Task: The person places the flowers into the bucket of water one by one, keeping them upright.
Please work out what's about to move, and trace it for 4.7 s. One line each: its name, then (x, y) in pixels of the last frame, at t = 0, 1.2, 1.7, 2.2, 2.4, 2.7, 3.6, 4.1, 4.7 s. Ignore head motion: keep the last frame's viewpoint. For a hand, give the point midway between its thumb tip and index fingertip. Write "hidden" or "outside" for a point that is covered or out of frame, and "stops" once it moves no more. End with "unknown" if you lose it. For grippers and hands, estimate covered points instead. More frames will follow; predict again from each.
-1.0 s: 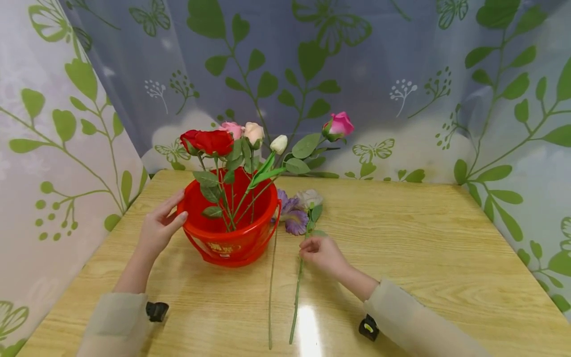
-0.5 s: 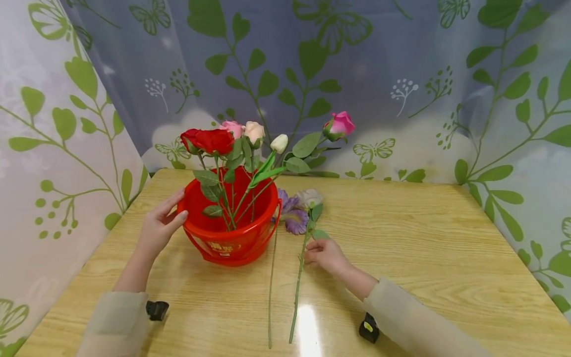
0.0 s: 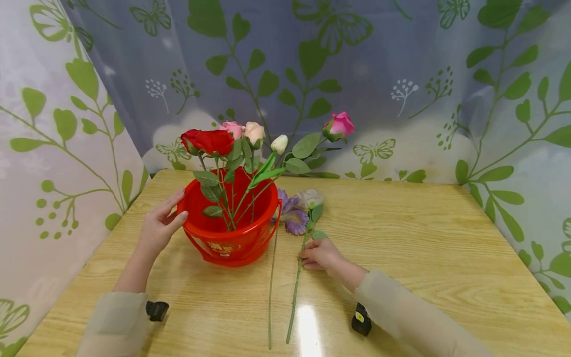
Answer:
white rose with leafy stem: (310, 200) (347, 169) (370, 146) (373, 98) (367, 81) (357, 65) (272, 101) (276, 120) (285, 127)
right hand: (301, 248) (325, 228) (337, 213) (330, 178) (321, 162) (304, 147) (260, 181) (260, 185) (268, 190)

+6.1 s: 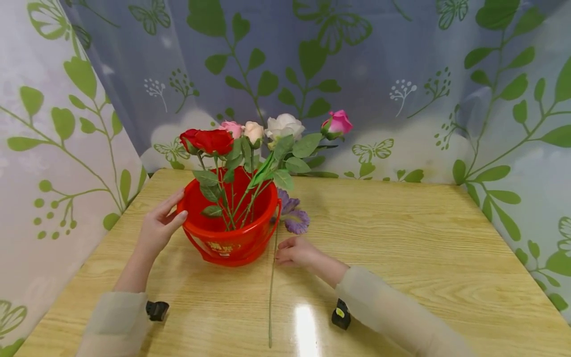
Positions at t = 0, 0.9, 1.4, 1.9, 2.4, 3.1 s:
purple iris with long stem: (291, 212) (297, 206) (344, 180) (381, 127) (353, 66) (253, 112)
right hand: (276, 247) (284, 241) (315, 218) (331, 184) (295, 143) (247, 183)

